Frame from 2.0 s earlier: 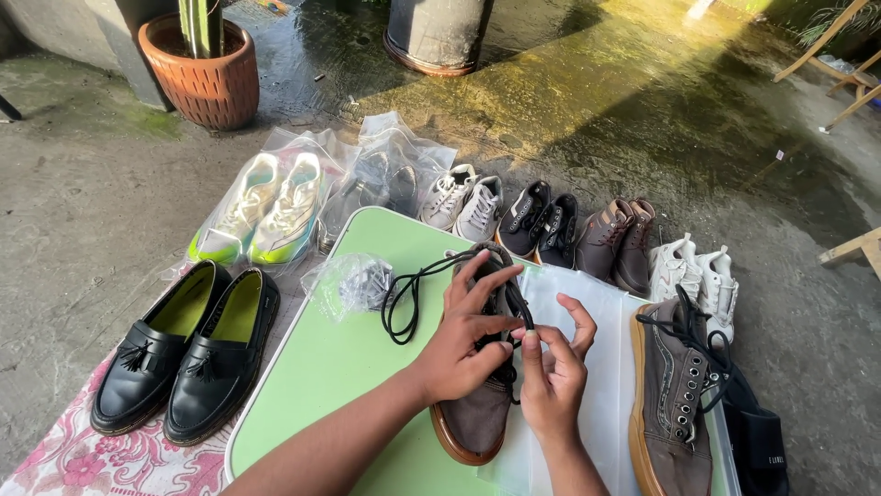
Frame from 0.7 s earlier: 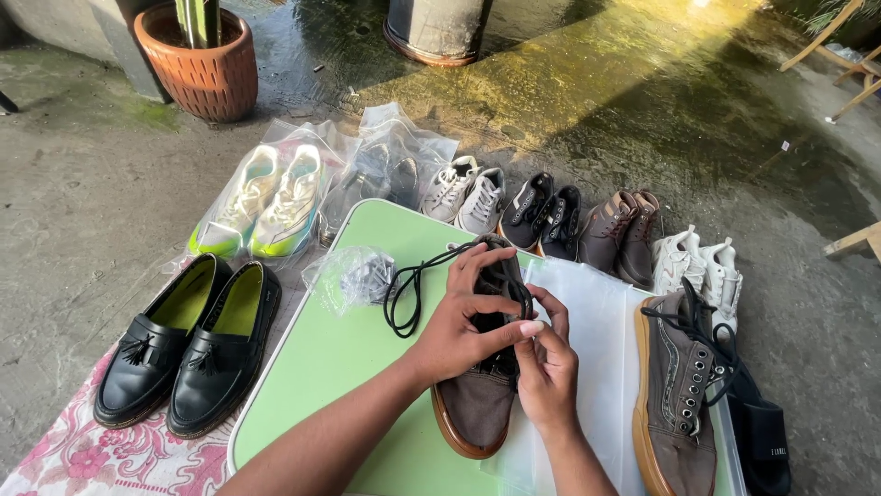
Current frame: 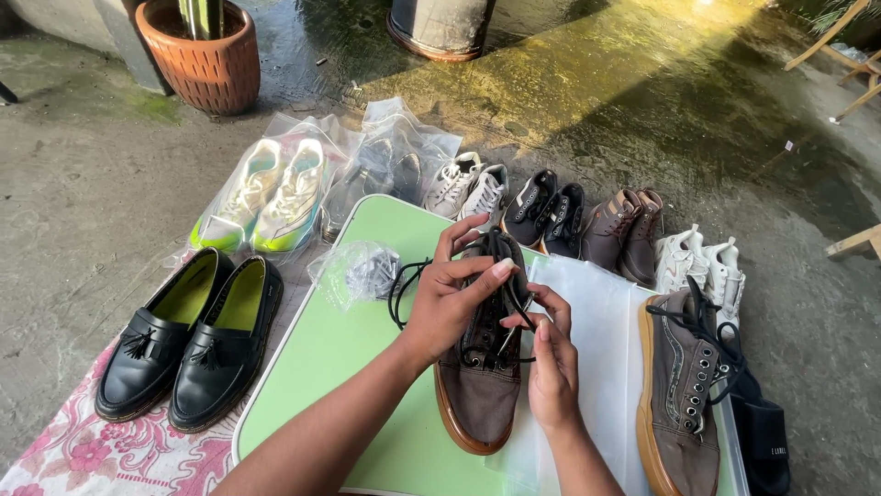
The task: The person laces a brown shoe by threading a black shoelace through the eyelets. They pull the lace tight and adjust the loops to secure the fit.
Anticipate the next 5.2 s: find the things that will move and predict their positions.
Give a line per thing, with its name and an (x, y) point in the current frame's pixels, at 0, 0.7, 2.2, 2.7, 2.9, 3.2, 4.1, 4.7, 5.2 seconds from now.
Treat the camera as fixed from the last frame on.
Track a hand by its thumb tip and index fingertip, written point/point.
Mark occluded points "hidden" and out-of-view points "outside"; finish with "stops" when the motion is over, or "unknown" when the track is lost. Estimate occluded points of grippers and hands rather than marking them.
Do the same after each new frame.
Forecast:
black shoelace: (504, 287) (511, 285) (521, 284) (492, 276) (501, 278) (526, 290) (519, 280) (523, 276) (530, 281)
left hand: (504, 269)/(514, 271) (538, 322)/(543, 319) (529, 304)/(536, 321) (481, 252)/(500, 269) (500, 269)/(516, 290) (524, 304)/(537, 326) (529, 310)/(533, 338) (546, 326)/(554, 327) (545, 336)/(545, 332)
right hand: (547, 326)/(505, 327) (542, 334)/(523, 327) (557, 341)/(541, 300) (523, 335)/(511, 308) (506, 344)/(504, 332) (583, 349)/(528, 324) (524, 345)/(521, 328) (545, 325)/(538, 350) (556, 330)/(555, 325)

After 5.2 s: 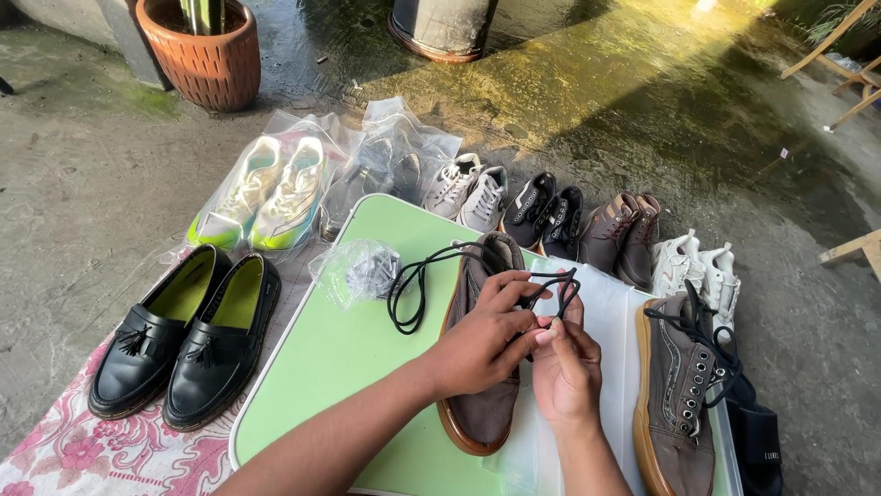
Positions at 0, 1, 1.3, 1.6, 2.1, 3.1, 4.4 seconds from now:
left hand: (545, 337)/(544, 334) (537, 323)/(542, 314) (533, 312)/(542, 311) (535, 309)/(540, 304) (532, 296)/(535, 298) (526, 302)/(519, 317) (531, 306)/(524, 330)
right hand: (554, 332)/(554, 327) (546, 329)/(525, 333) (534, 333)/(520, 303) (517, 333)/(506, 318) (522, 328)/(517, 332) (525, 327)/(517, 344) (508, 339)/(496, 340)

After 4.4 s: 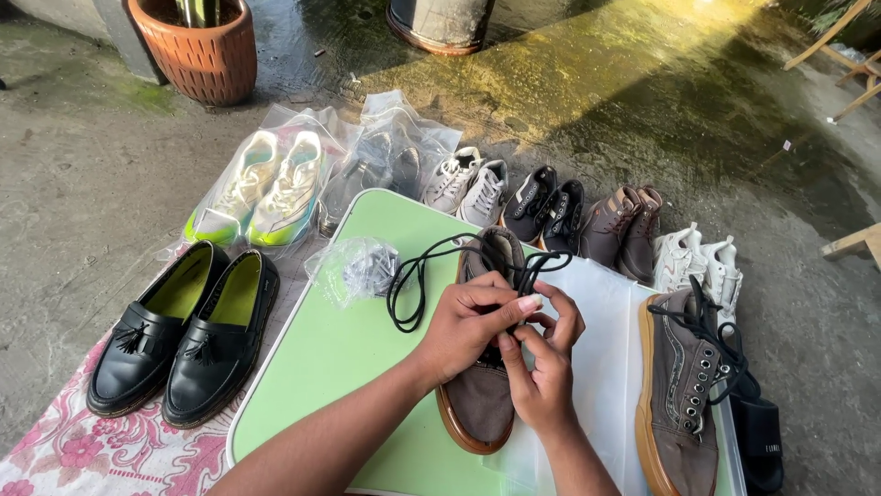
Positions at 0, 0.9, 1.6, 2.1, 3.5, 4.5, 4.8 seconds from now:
black shoelace: (520, 273) (512, 276) (520, 273) (510, 273) (510, 275) (492, 275) (496, 272)
left hand: (532, 304)/(525, 328) (531, 322)/(523, 316) (529, 317)/(505, 322) (515, 291)/(496, 304) (520, 297)/(517, 296) (522, 293)/(512, 306) (520, 292)/(513, 302)
right hand: (508, 337)/(497, 338) (489, 349)/(494, 329) (494, 343)/(497, 327) (487, 343)/(495, 343) (487, 343)/(494, 317) (494, 342)/(487, 308) (493, 341)/(477, 336)

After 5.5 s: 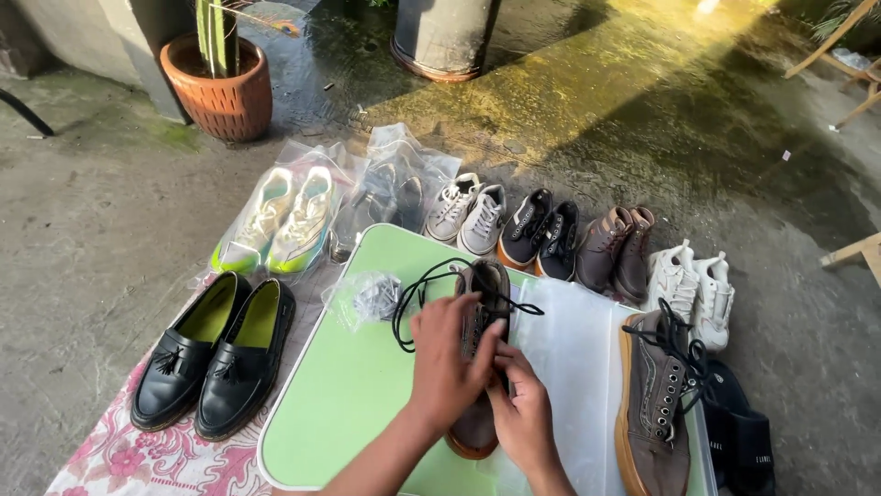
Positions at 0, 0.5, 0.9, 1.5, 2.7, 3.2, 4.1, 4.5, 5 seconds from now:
black shoelace: (475, 289) (489, 308) (500, 322) (508, 324) (497, 361) (495, 357) (511, 353) (509, 361) (516, 351)
left hand: (499, 328)/(479, 301) (498, 377)/(503, 365) (503, 379)/(504, 385) (476, 382)/(480, 390) (482, 391)/(483, 413) (487, 403)/(472, 429) (534, 384)/(524, 394) (513, 388)/(514, 398) (477, 377)/(474, 394)
right hand: (486, 371)/(478, 359) (496, 366)/(496, 378) (525, 359)/(520, 360) (539, 350)/(534, 356) (484, 404)/(477, 386) (496, 393)/(483, 392) (501, 389)/(500, 397) (565, 367)/(545, 359) (607, 371)/(594, 356)

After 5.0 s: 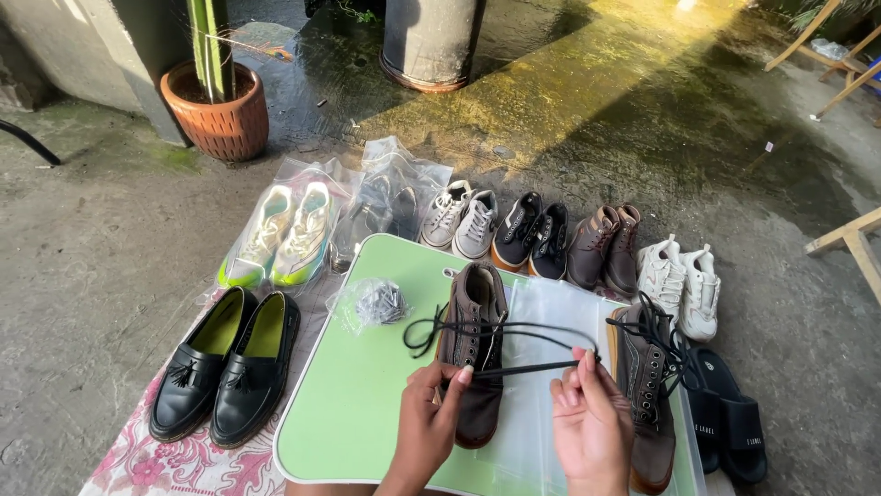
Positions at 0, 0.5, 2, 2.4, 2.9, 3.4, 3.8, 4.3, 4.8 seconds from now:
black shoelace: (502, 347) (488, 352) (474, 377) (490, 366) (470, 374) (464, 383) (461, 383) (416, 364) (414, 382)
left hand: (467, 373)/(465, 389) (494, 390)/(505, 392) (485, 390)/(494, 396) (439, 362)/(442, 365) (456, 371)/(461, 386) (470, 380)/(470, 393) (481, 384)/(484, 375) (424, 356)/(432, 370) (487, 386)/(482, 407)
right hand: (587, 362)/(574, 349) (510, 376)/(499, 372) (504, 384)/(488, 380) (552, 371)/(539, 361) (540, 384)/(525, 373) (520, 387)/(507, 379) (516, 393)/(504, 386) (538, 386)/(527, 376) (496, 390)/(485, 378)

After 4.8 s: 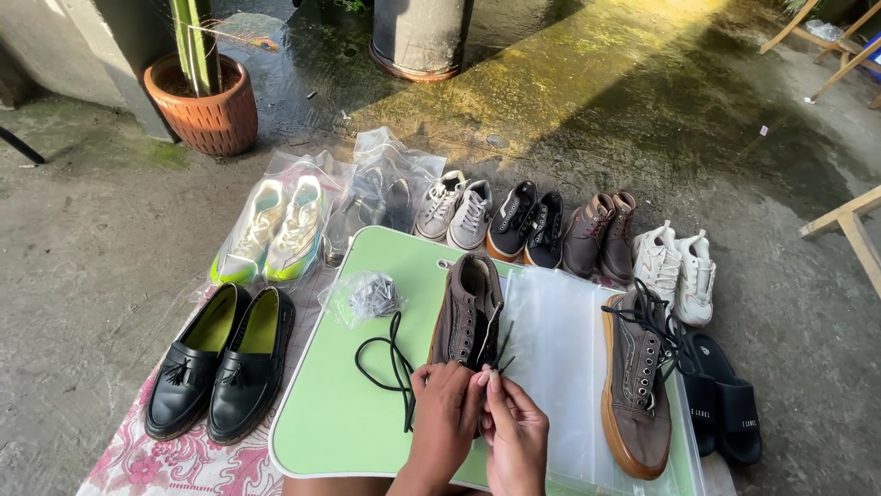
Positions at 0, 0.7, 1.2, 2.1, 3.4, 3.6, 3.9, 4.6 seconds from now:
left hand: (484, 377)/(478, 398) (487, 383)/(475, 406) (484, 382)/(473, 405) (493, 381)/(495, 383) (491, 389)/(491, 391) (500, 396)/(485, 416) (504, 396)/(490, 414) (494, 388)/(486, 411)
right hand: (493, 381)/(482, 370) (511, 373)/(498, 366) (513, 372)/(505, 357) (478, 387)/(477, 400) (490, 390)/(489, 379) (498, 392)/(502, 392) (514, 383)/(512, 383) (498, 384)/(507, 394)

